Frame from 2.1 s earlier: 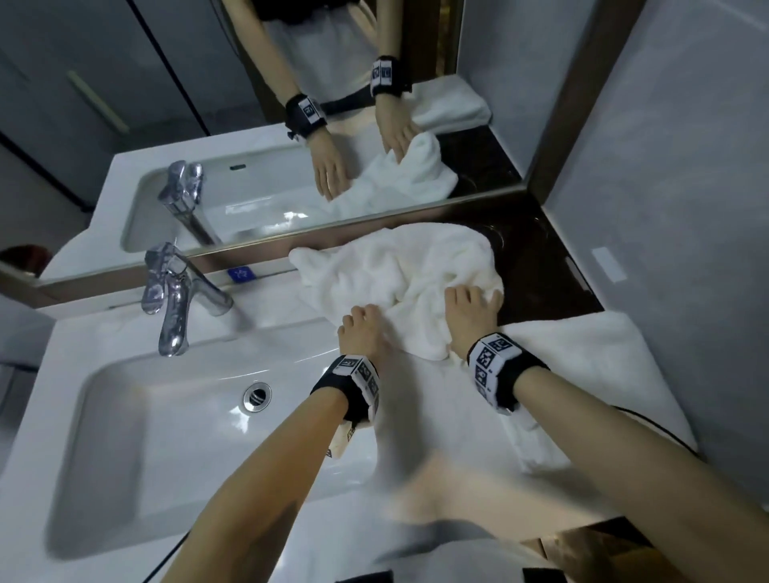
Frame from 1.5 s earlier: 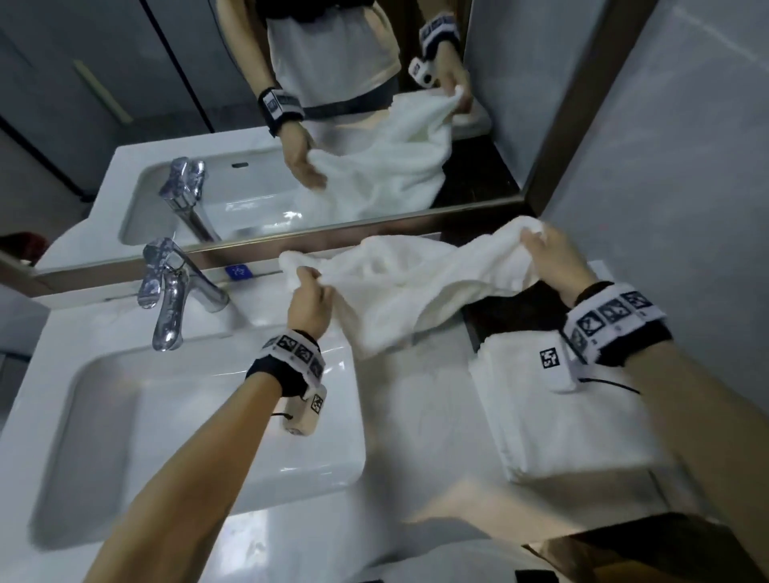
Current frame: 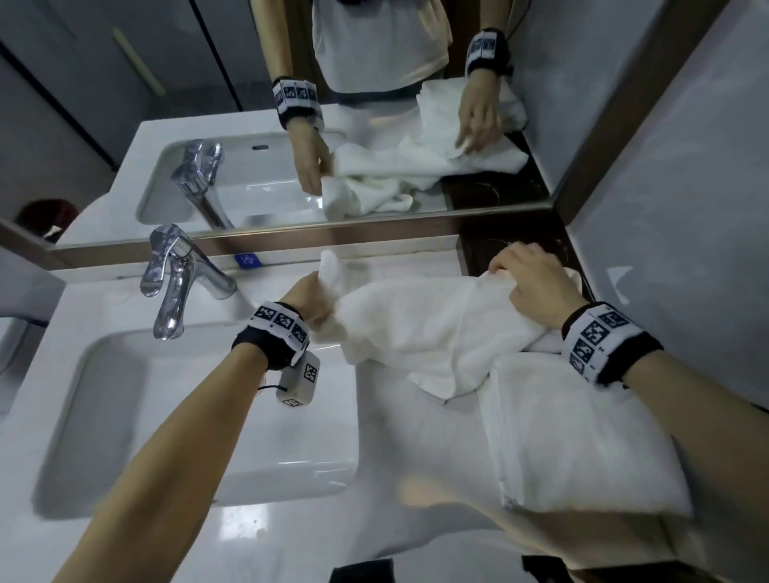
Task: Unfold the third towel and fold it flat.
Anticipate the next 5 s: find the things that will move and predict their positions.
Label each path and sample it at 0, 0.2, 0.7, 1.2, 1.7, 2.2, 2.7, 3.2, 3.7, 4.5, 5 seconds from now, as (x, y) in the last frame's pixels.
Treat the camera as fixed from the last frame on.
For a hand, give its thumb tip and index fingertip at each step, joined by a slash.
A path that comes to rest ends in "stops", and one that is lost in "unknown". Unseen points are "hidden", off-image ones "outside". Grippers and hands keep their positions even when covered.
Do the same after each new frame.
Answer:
white towel with label: (433, 322) (439, 309) (446, 310) (420, 306) (433, 324) (410, 317) (415, 319) (421, 333) (393, 320) (376, 319) (359, 321)
left hand: (327, 300)/(327, 298) (342, 269)/(328, 273) (322, 286)/(321, 285) (317, 247)/(334, 249) (362, 243)/(359, 265) (364, 276)/(358, 293) (372, 302)/(380, 280) (403, 296)/(379, 286) (350, 263)/(347, 259) (322, 235)/(324, 228) (271, 246)/(274, 236)
right hand: (521, 287)/(493, 273) (446, 358)/(433, 356) (434, 368)/(414, 351) (446, 273)/(451, 292) (409, 300)/(403, 298) (397, 262)/(408, 281) (403, 257)/(402, 270) (397, 270)/(406, 286) (381, 289)/(395, 298) (396, 317)/(402, 309) (393, 314)/(383, 299)

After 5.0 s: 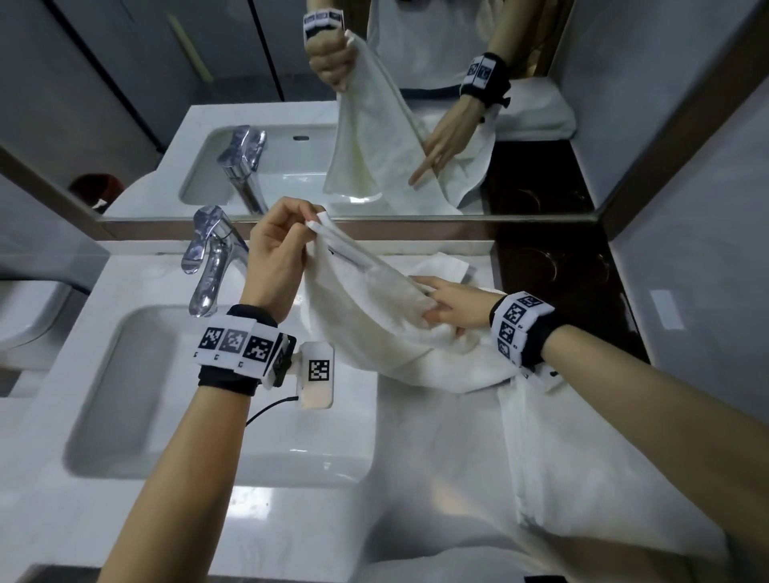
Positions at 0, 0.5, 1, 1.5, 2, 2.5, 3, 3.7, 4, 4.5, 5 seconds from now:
white towel with label: (390, 319) (398, 309) (467, 274) (475, 305) (468, 318) (472, 314) (471, 323) (497, 285) (485, 306) (493, 320) (492, 323)
left hand: (314, 235)/(320, 225) (272, 249)/(266, 236) (305, 220)/(298, 191) (341, 265)/(357, 249) (357, 297)/(346, 295) (342, 278)/(342, 276) (344, 312)/(350, 318) (340, 222)/(347, 223) (359, 251)/(361, 252) (380, 293)/(374, 306) (382, 332)/(375, 346)
right hand: (423, 315)/(414, 299) (459, 263)/(469, 262) (554, 200)/(578, 207) (543, 302)/(581, 291) (565, 274)/(562, 286) (581, 245)/(584, 256) (580, 283)/(571, 286) (657, 201)/(653, 208) (610, 242)/(612, 247) (618, 278)/(626, 295) (603, 317)/(605, 323)

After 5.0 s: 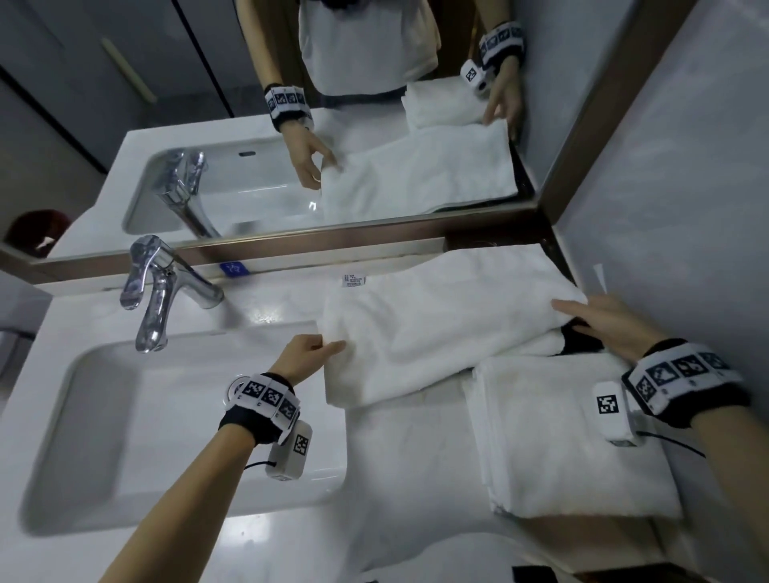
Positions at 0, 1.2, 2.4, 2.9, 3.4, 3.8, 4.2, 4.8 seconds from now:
white towel with label: (447, 319) (445, 323) (440, 330) (457, 345) (474, 396) (475, 403) (472, 404) (464, 382)
left hand: (342, 342)/(337, 356) (337, 369)/(322, 391) (326, 390)/(330, 386) (296, 350)/(305, 350) (324, 476)/(316, 448) (341, 467)/(328, 495) (332, 495)/(319, 473) (306, 416)/(307, 403)
right hand: (549, 300)/(552, 306) (551, 314)/(548, 298) (558, 364)/(557, 339) (609, 312)/(604, 308) (638, 440)/(619, 385) (628, 428)/(611, 433) (622, 457)/(642, 439) (618, 407)/(612, 387)

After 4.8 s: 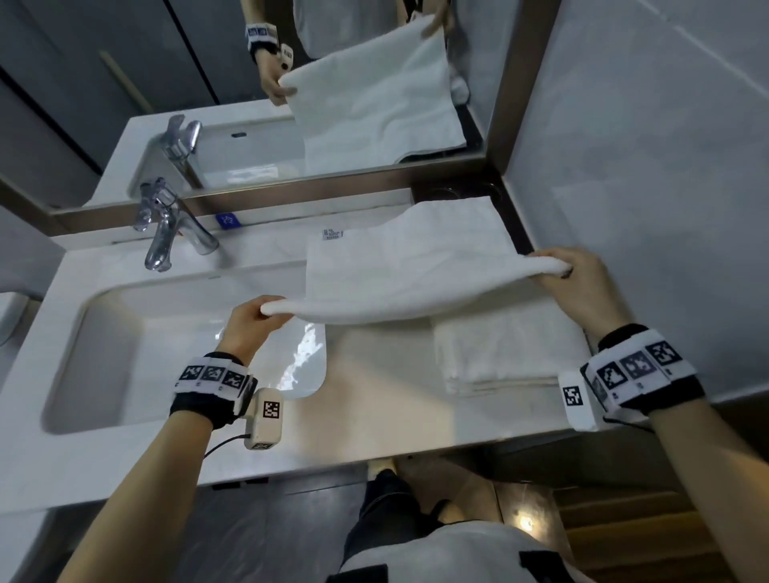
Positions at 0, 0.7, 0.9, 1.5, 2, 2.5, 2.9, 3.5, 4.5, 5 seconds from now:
white towel with label: (415, 270) (403, 241) (403, 247) (408, 254) (400, 256) (401, 263) (393, 210) (396, 231) (410, 235) (411, 235)
left hand: (289, 314)/(290, 303) (296, 215)/(299, 227) (306, 229)/(304, 238) (332, 245)/(329, 231) (318, 239)/(298, 255) (307, 257)/(301, 257) (291, 209)/(291, 201) (293, 280)/(311, 270) (412, 252)/(399, 221) (413, 249)/(396, 216)
right hand: (529, 273)/(527, 262) (494, 172)/(501, 186) (486, 189)/(495, 202) (457, 201)/(473, 200) (464, 186)/(478, 211) (455, 199)/(468, 199) (465, 160)/(466, 155) (501, 221)/(489, 223) (419, 221)/(430, 192) (466, 212)/(502, 192)

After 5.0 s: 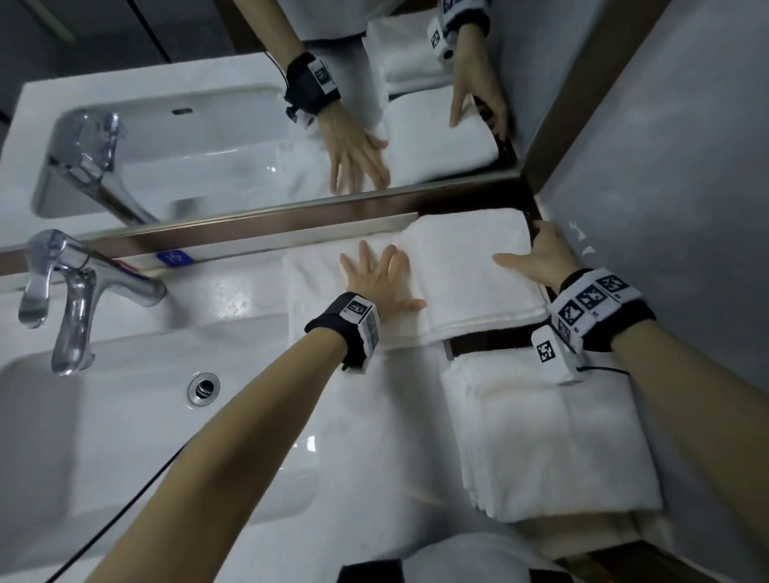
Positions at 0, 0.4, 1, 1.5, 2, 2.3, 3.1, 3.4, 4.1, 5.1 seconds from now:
white towel with label: (421, 279) (426, 277) (387, 290) (346, 300) (345, 294) (339, 298) (347, 357) (344, 369) (587, 422) (538, 441)
stack of folded white towels: (550, 433) (550, 433) (550, 433) (550, 433) (550, 433) (550, 433) (550, 433) (550, 433) (550, 433) (518, 499)
left hand: (423, 301)/(399, 250) (411, 302)/(406, 245) (287, 308)/(274, 317) (277, 307)/(299, 323) (286, 293)/(285, 302) (282, 310)/(281, 305) (291, 354)/(302, 370) (286, 363)/(287, 399) (502, 426)/(482, 411) (535, 458)/(519, 399)
right hand: (494, 257)/(539, 224) (489, 259)/(498, 257) (401, 235)/(393, 223) (327, 270)/(322, 254) (368, 281)/(375, 240) (354, 290)/(367, 249) (373, 342)/(402, 342) (371, 363)/(390, 342) (677, 422)/(700, 376) (557, 449)/(590, 387)

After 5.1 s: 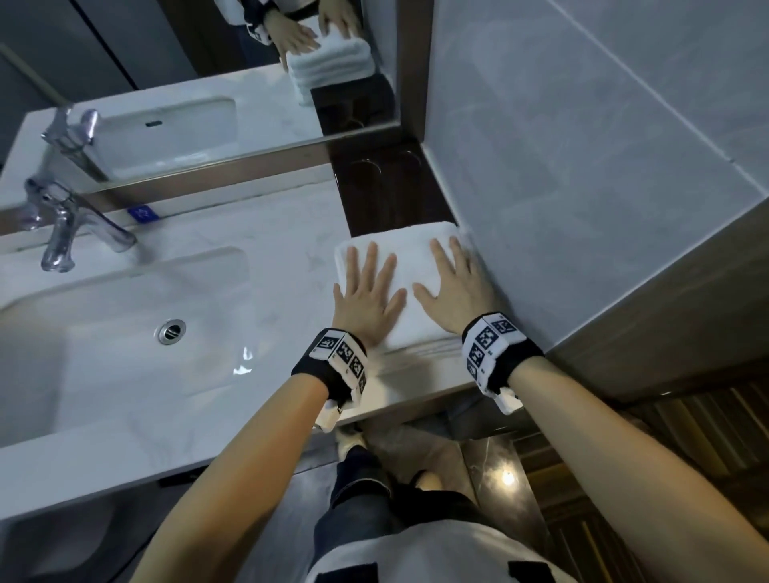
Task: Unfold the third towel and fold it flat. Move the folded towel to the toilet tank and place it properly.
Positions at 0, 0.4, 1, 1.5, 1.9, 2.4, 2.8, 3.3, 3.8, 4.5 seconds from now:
white towel with label: (406, 282) (367, 331) (376, 333) (366, 362) (366, 396) (252, 473) outside outside outside outside
stack of folded white towels: (415, 355) (378, 402) (394, 399) (382, 433) (387, 467) (322, 530) outside outside outside outside
left hand: (402, 292)/(391, 255) (350, 335)/(338, 299) (369, 322)/(348, 281) (322, 362)/(301, 376) (314, 398)/(291, 418) (189, 523)/(225, 514) outside outside outside outside
right hand: (416, 282)/(438, 238) (372, 330)/(389, 281) (379, 323)/(389, 277) (412, 349)/(406, 362) (407, 386)/(398, 397) (291, 448)/(302, 450) (99, 576)/outside outside outside outside

